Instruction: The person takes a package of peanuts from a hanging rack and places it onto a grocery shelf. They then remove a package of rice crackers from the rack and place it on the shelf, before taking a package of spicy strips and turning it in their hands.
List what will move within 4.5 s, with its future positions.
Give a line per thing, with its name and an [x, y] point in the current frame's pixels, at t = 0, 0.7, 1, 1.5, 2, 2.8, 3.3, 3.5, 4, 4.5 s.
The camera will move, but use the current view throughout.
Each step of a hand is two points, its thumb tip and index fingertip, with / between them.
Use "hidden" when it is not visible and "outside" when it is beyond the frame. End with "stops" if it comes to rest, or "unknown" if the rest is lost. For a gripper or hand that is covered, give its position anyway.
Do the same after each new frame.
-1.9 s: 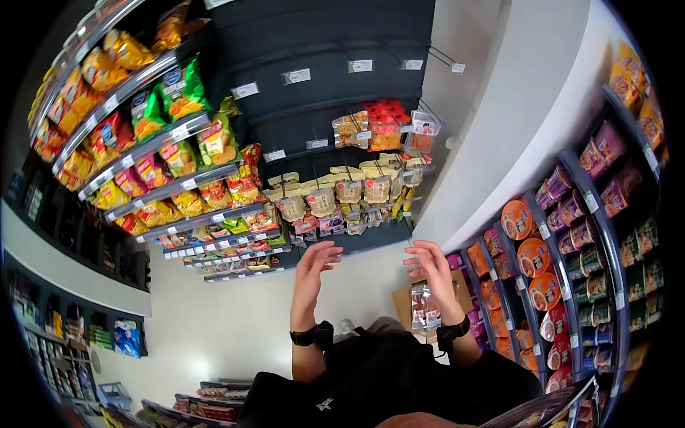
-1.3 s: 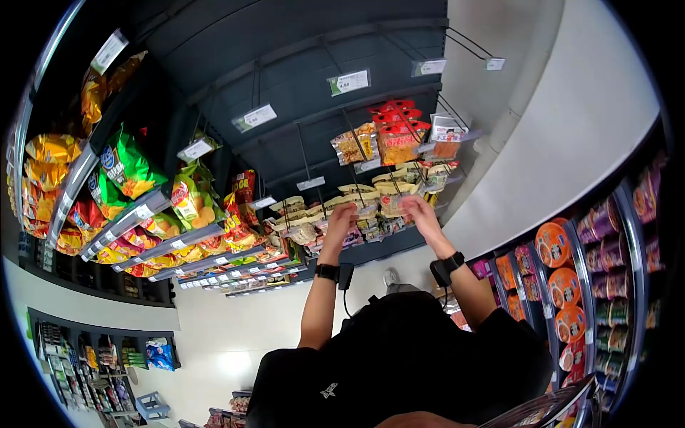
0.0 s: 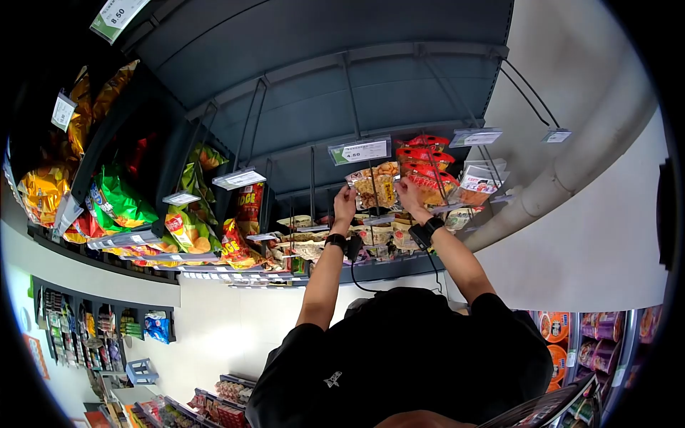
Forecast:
silver package of peanuts: [375, 186] [379, 210] [379, 229] [377, 255] [357, 298] [328, 375] [331, 383] [329, 386] [320, 387] [319, 382]
left hand: [354, 185]/[349, 181] [355, 210]/[356, 209] [354, 225]/[357, 224] [350, 247]/[356, 249] [326, 294]/[333, 300] [286, 374]/[293, 377] [291, 387]/[299, 389] [291, 396]/[301, 395] [287, 401]/[294, 396] [300, 412]/[305, 391]
right hand: [394, 181]/[399, 181] [401, 204]/[403, 208] [402, 223]/[404, 226] [401, 249]/[398, 251] [382, 306]/[381, 299] [346, 394]/[350, 383] [348, 411]/[353, 398] [346, 414]/[350, 402] [335, 419]/[343, 406] [308, 420]/[319, 403]

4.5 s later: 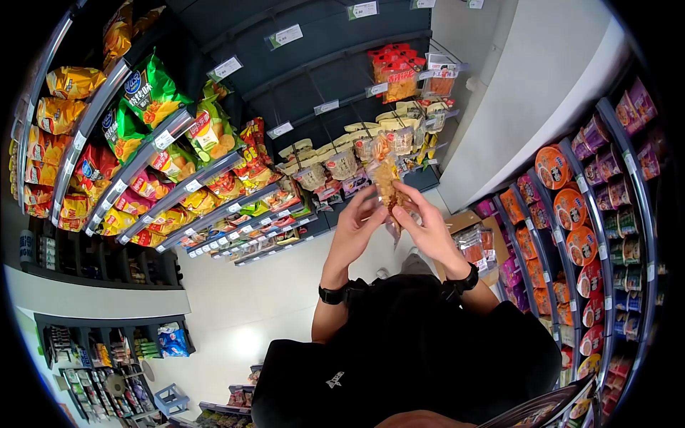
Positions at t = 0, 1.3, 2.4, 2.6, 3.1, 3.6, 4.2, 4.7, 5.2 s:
silver package of peanuts: [385, 184] [385, 198] [384, 195] [383, 195] [370, 194] [373, 189] [406, 187] [493, 228] [566, 350]
left hand: [383, 209]/[377, 186] [352, 195]/[356, 207] [363, 201]/[370, 192] [361, 202]/[368, 193] [361, 209]/[361, 192] [382, 219]/[374, 191] [371, 195]/[380, 188] [471, 213]/[470, 219] [562, 339]/[563, 336]
right hand: [397, 208]/[399, 181] [421, 196]/[409, 193] [420, 192]/[408, 189] [418, 190]/[408, 188] [408, 201]/[404, 185] [383, 208]/[381, 188] [437, 193]/[422, 196] [518, 245]/[502, 242] [566, 371]/[562, 359]

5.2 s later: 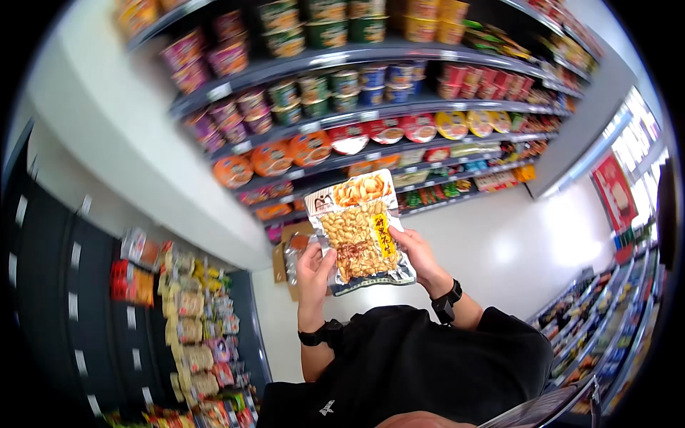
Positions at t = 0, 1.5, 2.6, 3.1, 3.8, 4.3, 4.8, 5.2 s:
silver package of peanuts: [359, 231] [534, 131] [550, 70] [545, 46] [536, 46] stops
left hand: [332, 248]/[332, 242] [520, 127]/[520, 128] [543, 78]/[538, 70] [548, 63]/[543, 52] [544, 62]/[536, 53] [544, 69]/[542, 63] [535, 78]/[531, 74] [538, 107]/[530, 104]
right hand: [392, 225]/[376, 230] [542, 154]/[540, 149] [558, 85]/[555, 83] [551, 50]/[546, 49] [540, 48]/[536, 45] [557, 66]/[555, 57] [548, 75]/[540, 71] [538, 90]/[531, 89]

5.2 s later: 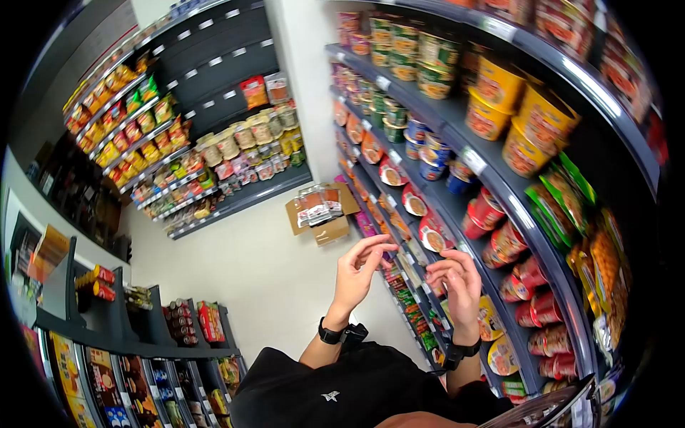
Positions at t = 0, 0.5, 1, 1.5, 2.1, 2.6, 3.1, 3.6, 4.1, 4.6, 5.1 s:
left hand: [381, 248]/[387, 234] [238, 222]/[244, 214] [191, 215]/[197, 211] [189, 144]/[195, 143] [184, 117]/[189, 117] [194, 100]/[197, 100] [224, 93]/[225, 95] [240, 84]/[235, 87] [242, 83]/[238, 84] stops
right hand: [451, 267]/[444, 251] [285, 213]/[282, 204] [239, 179]/[236, 175] [231, 126]/[229, 124] [216, 106]/[216, 104] [212, 91]/[212, 89] [240, 83]/[239, 82] [253, 77]/[257, 76] [252, 76]/[258, 74] [252, 76]/[254, 76] [254, 80]/[256, 80]

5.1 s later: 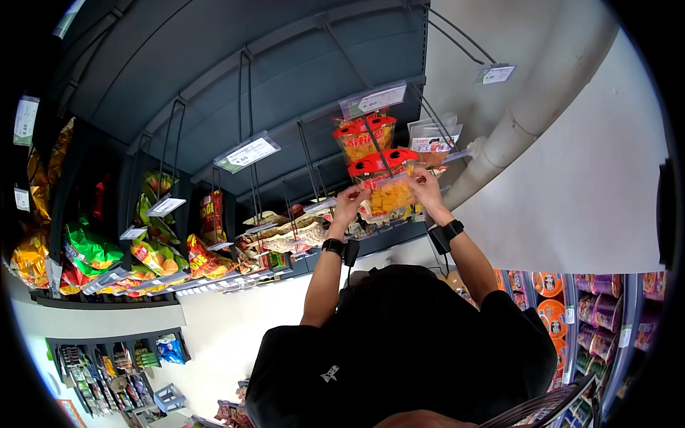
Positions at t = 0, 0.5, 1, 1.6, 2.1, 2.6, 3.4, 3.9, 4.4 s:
red-topped package of rice crackers: [386, 185] [391, 199] [394, 220] [361, 260] [336, 301] [351, 323] [377, 305] [384, 301] [377, 300]
left hand: [368, 188]/[365, 191] [372, 205]/[373, 207] [373, 225]/[375, 228] [325, 283]/[330, 273] [300, 341]/[299, 321] [312, 364]/[317, 349] [351, 353]/[359, 336] [363, 356]/[370, 335] [365, 359]/[369, 334]
right hand: [405, 176]/[409, 171] [412, 192]/[416, 189] [413, 217]/[418, 218] [377, 269]/[381, 266] [345, 349]/[347, 332] [356, 378]/[362, 361] [399, 369]/[401, 352] [408, 367]/[411, 348] [389, 368]/[402, 351]

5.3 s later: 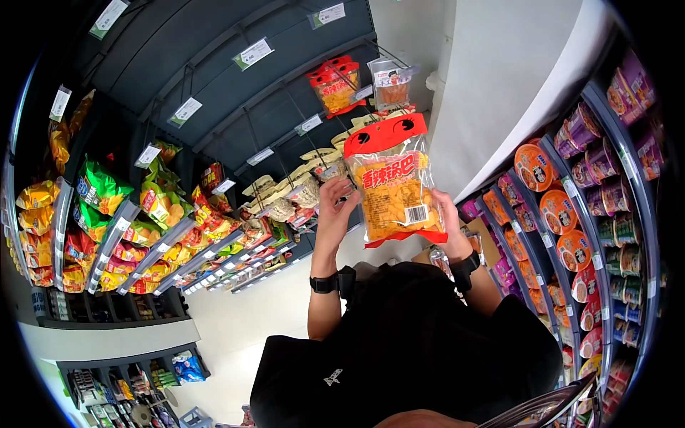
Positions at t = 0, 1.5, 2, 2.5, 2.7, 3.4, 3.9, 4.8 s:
red-topped package of rice crackers: [394, 182] [397, 183] [399, 183] [393, 189] [378, 201] [390, 294] [439, 358] outside
left hand: [355, 191]/[345, 177] [375, 206]/[372, 188] [377, 207]/[376, 190] [381, 216]/[374, 186] [375, 225]/[370, 200] [385, 321]/[380, 291] [404, 376]/[400, 358] outside
right hand: [434, 187]/[406, 184] [430, 192]/[420, 179] [432, 192]/[422, 179] [433, 204]/[443, 175] [421, 222]/[429, 193] [394, 323]/[399, 283] [477, 373]/[455, 357] outside

